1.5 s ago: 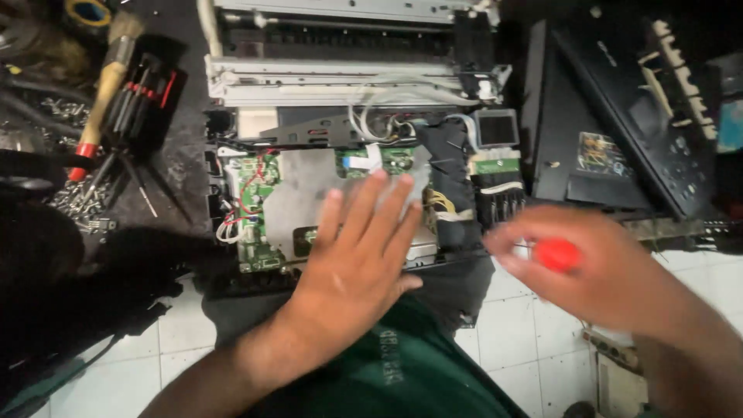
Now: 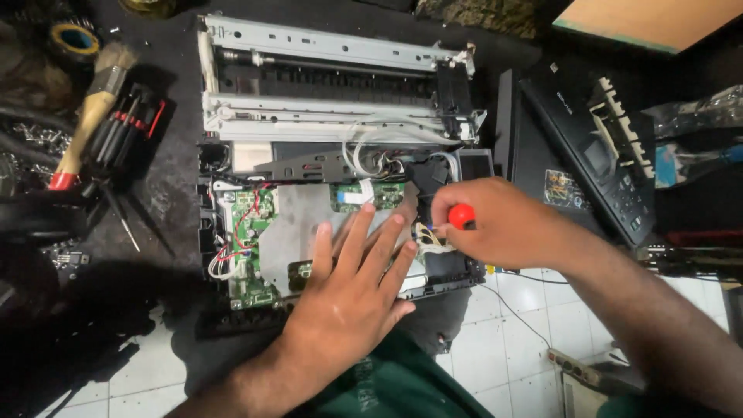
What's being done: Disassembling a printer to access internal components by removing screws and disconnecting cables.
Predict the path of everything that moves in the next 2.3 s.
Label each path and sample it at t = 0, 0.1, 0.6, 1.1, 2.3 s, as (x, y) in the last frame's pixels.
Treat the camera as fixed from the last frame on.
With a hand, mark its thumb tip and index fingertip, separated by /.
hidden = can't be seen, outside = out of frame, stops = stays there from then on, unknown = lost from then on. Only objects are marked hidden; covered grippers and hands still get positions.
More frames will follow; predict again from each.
red-handled screwdriver: (461, 217) (467, 217) (442, 216) (441, 207) (454, 235)
left hand: (411, 307)/(411, 247) (412, 306)/(411, 246) (407, 291)/(417, 234) (399, 278)/(417, 241) (400, 277)/(409, 229)
right hand: (444, 230)/(446, 240) (447, 235)/(438, 229) (424, 227)/(429, 243) (426, 225)/(445, 235) (425, 255)/(433, 249)

